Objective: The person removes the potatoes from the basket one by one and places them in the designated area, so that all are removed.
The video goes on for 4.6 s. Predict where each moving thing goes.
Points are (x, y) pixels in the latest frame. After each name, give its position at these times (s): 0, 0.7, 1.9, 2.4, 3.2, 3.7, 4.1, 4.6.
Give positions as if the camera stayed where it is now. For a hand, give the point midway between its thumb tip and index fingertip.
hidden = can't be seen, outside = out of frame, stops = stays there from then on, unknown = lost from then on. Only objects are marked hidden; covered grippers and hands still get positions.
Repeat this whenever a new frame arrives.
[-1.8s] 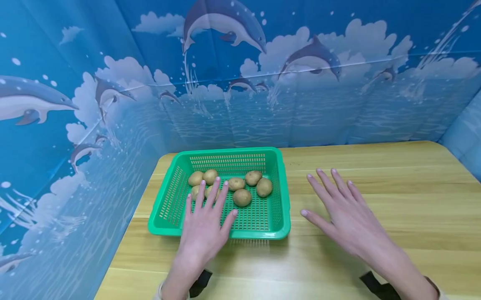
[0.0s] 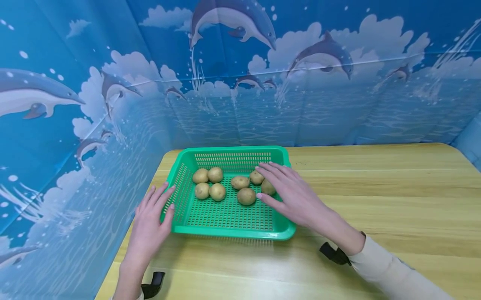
right hand: (264, 182) (254, 178) (243, 178) (241, 179) (240, 183) (239, 183) (239, 181) (238, 177)

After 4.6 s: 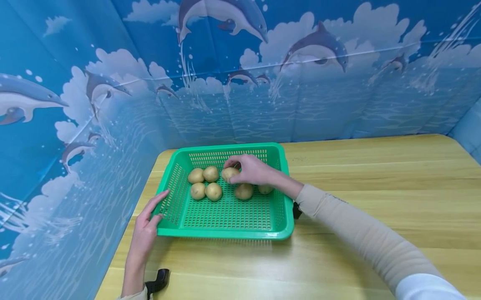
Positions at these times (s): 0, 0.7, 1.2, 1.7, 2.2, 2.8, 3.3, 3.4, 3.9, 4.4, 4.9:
oval brown potato: (230, 174) (232, 177) (238, 179) (245, 180) (258, 181) (282, 171) (301, 165) (304, 166) (311, 170) (312, 174) (312, 176)
right hand: (234, 176) (236, 178) (241, 182) (248, 182) (263, 182) (289, 172) (309, 165) (310, 166) (315, 170) (316, 175) (314, 177)

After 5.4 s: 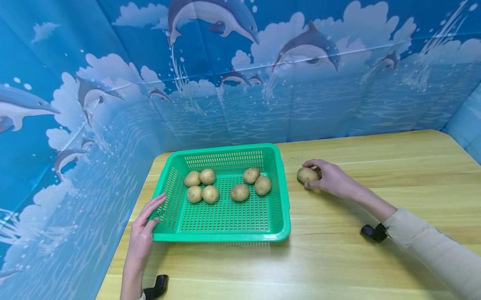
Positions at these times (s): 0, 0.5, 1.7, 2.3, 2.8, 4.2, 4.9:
right hand: (311, 176) (314, 168) (270, 181) (250, 189) (240, 188) (244, 198) (241, 196)

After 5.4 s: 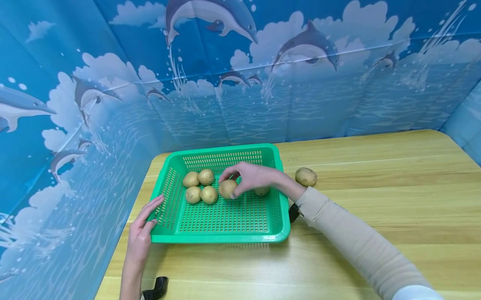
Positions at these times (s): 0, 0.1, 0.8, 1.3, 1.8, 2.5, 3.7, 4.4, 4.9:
round brown potato: (228, 189) (226, 187) (231, 178) (247, 175) (266, 180) (295, 177) (328, 175) stops
right hand: (233, 191) (232, 188) (235, 179) (251, 175) (269, 180) (299, 179) (331, 176) stops

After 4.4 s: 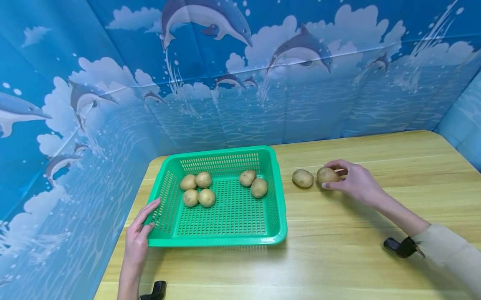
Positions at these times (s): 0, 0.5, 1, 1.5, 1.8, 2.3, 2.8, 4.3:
right hand: (331, 176) (331, 176) (330, 174) (333, 174) (334, 170) (311, 173) (284, 179) (249, 189)

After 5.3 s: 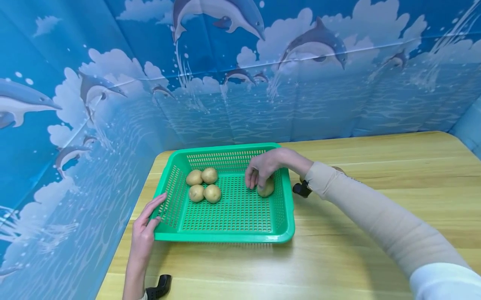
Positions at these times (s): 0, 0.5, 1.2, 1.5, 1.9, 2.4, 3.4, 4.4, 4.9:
smooth tan potato: (265, 187) (260, 200) (261, 208) (254, 208) (245, 201) (244, 200) (238, 193) (248, 184) (254, 183)
right hand: (262, 187) (260, 196) (265, 207) (258, 206) (249, 199) (250, 201) (245, 193) (252, 187) (257, 185)

